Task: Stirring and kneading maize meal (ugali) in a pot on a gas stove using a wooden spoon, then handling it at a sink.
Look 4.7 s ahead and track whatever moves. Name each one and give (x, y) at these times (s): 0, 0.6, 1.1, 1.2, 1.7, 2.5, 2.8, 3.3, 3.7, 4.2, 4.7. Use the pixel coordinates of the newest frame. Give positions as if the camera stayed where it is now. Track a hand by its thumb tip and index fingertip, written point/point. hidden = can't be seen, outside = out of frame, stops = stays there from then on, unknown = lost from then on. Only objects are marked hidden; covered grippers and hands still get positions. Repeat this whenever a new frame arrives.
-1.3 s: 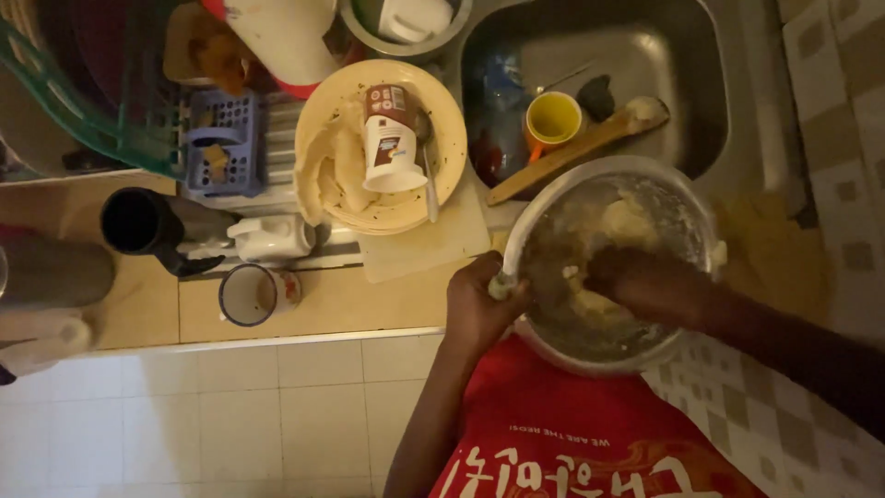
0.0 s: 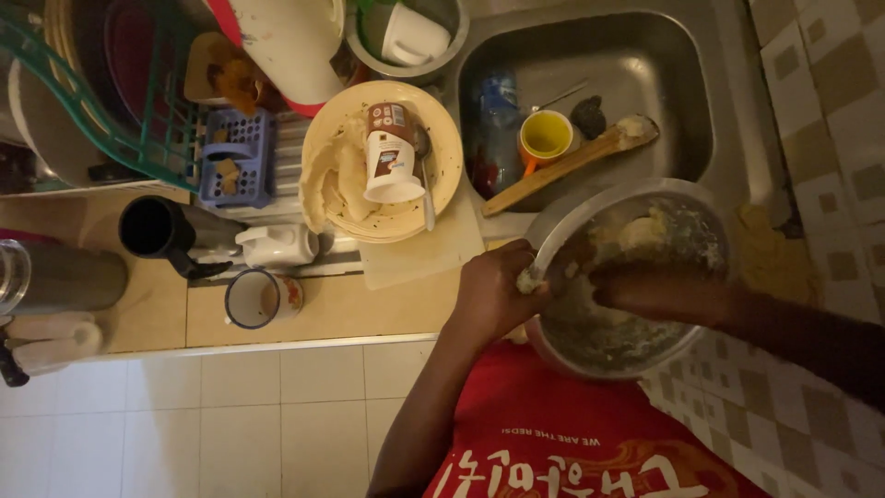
round metal cooking pot: (631, 278) (628, 281) (607, 282) (607, 285) (605, 273) (620, 296) (614, 288) (595, 277) (558, 277) (569, 226) (579, 182)
long wooden spoon: (570, 163) (570, 163) (570, 163) (570, 163) (570, 163) (570, 163) (570, 163) (570, 163) (570, 163) (579, 151) outside
lump of ugali scraps: (642, 230) (603, 234) (567, 237) (461, 183) hidden hidden hidden hidden hidden hidden hidden
left hand: (553, 292)/(532, 278) (554, 285)/(539, 271) (536, 284)/(521, 274) (535, 285)/(517, 268) (546, 294)/(518, 281) (542, 307)/(520, 295) (534, 300)/(516, 288) (519, 297)/(495, 292) (489, 310)/(474, 303) unknown
right hand: (598, 303)/(588, 297) (636, 276)/(620, 253) (576, 243)/(540, 236) (492, 197)/(461, 168) (635, 231)/(608, 221) (609, 246)/(597, 237) (631, 245)/(628, 241) (602, 262)/(586, 261) (476, 73)/(461, 50) (516, 200)/(524, 173) outside

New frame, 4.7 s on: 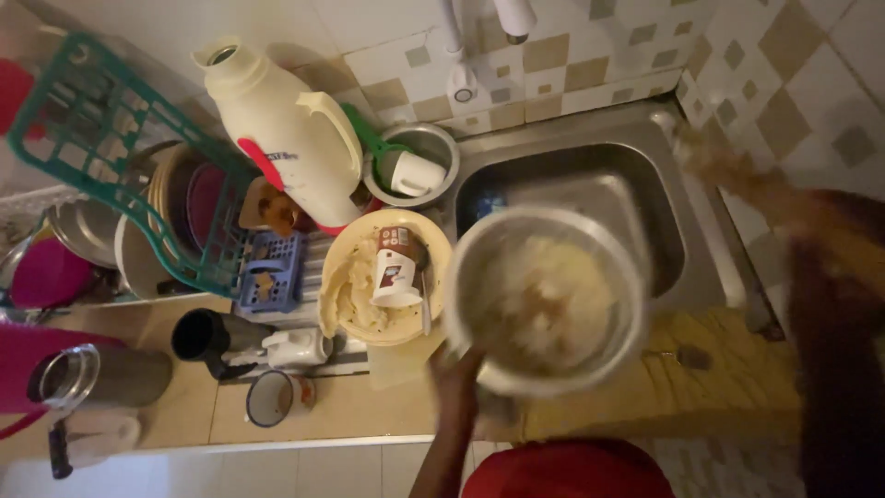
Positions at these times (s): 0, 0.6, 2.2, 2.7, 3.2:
round metal cooking pot: (546, 300) (598, 196) (606, 193) stops
long wooden spoon: (788, 205) (741, 210) (653, 199) stops
white curved faucet spout: (477, 7) (477, 7) outside outside outside
white tap knob: (462, 91) (462, 91) (462, 91) (469, 85) (479, 78)
left hand: (481, 351)/(469, 345) (583, 241)/(577, 245) unknown
right hand: (797, 242)/(798, 227) (737, 218)/(735, 222) outside (467, 63)/(465, 67) (461, 256)/(480, 201)

